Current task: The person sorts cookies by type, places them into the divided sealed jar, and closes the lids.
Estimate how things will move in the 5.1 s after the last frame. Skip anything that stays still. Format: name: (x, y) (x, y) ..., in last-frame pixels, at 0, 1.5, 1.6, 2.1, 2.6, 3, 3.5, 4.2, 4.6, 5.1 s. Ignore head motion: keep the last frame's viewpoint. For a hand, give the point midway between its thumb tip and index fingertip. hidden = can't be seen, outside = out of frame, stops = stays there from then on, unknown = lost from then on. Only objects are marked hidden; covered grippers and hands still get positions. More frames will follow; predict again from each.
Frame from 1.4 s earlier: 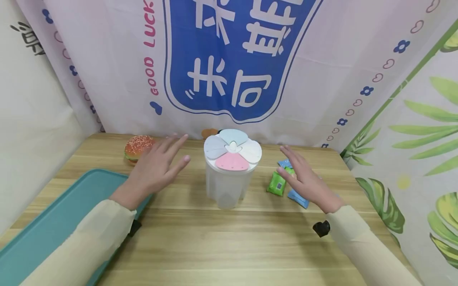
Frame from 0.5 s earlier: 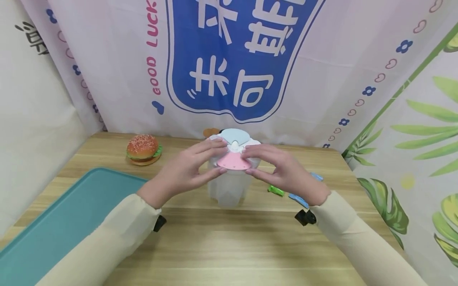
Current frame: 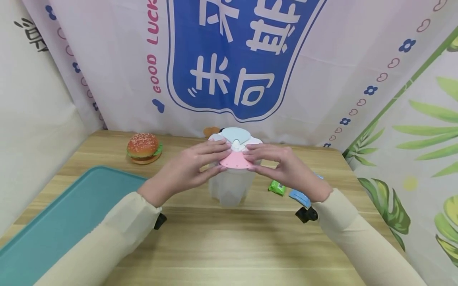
green cookie packet: (278, 187) (278, 187) (278, 187) (278, 187) (278, 187) (278, 187) (278, 184) (278, 183) (279, 181) (280, 169)
left hand: (221, 164) (221, 153) stops
right hand: (241, 165) (244, 147) (244, 146) (244, 143) (255, 139) (271, 160) (275, 177) (274, 179) (275, 175) (278, 162)

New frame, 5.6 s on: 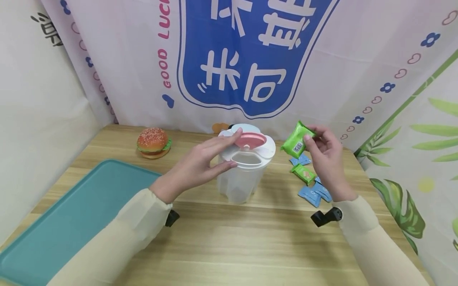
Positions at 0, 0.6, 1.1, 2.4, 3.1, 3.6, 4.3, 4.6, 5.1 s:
green cookie packet: (298, 140) (267, 143) (251, 154) (241, 190) stops
green cookie packet: (304, 174) (304, 174) (304, 174) (304, 174) (304, 174) (303, 173) (304, 174) (303, 167) (297, 148)
right hand: (298, 132) (273, 139) (254, 154) (258, 158) (296, 162) (295, 168) (297, 168) (296, 161) (294, 142)

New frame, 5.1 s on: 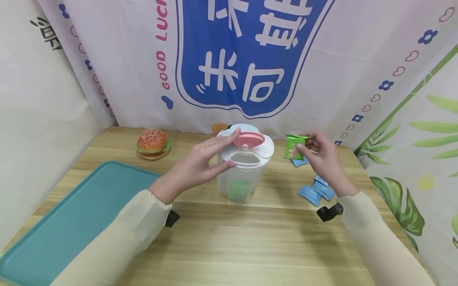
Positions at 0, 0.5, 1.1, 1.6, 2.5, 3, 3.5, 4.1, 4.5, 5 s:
green cookie packet: (296, 147) (283, 135) (253, 148) (242, 159) (240, 184) stops
right hand: (292, 141) (287, 134) (254, 150) (245, 163) (245, 164) (261, 139) (254, 139) (254, 146) (254, 155) (253, 164)

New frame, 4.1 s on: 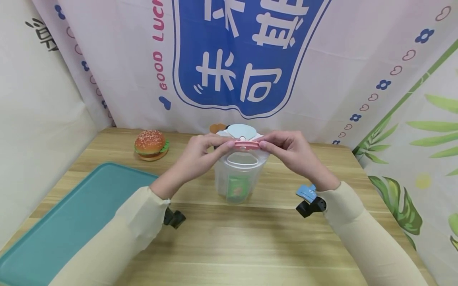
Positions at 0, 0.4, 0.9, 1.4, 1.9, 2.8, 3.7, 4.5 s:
left hand: (229, 144) (228, 152) (228, 157) (227, 159) (228, 155) (203, 175) (208, 171) (210, 152)
right hand: (252, 146) (251, 155) (250, 164) (250, 166) (249, 162) (258, 142) (259, 154) (260, 173)

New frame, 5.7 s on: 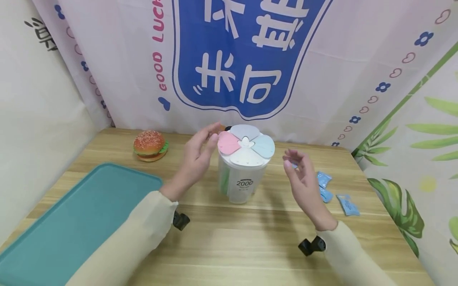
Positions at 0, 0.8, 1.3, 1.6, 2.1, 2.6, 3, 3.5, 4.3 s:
left hand: (214, 131) (233, 161) (229, 162) (229, 159) (231, 156) (232, 150) stops
right hand: (279, 157) (253, 163) (255, 164) (256, 160) (255, 152) (256, 144) (255, 141) (254, 139) (268, 134)

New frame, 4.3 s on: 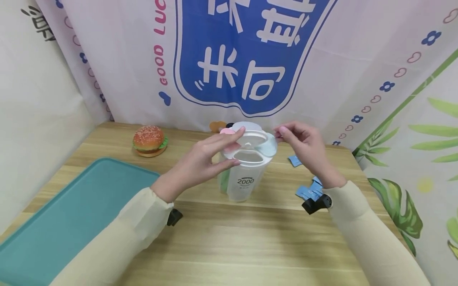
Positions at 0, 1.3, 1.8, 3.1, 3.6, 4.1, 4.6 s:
blue cookie packet: (296, 160) (297, 163) (297, 166) (297, 167) (298, 167) (293, 159) (292, 143)
right hand: (271, 131) (293, 161) (295, 163) (294, 164) (291, 162) (286, 152) (286, 135)

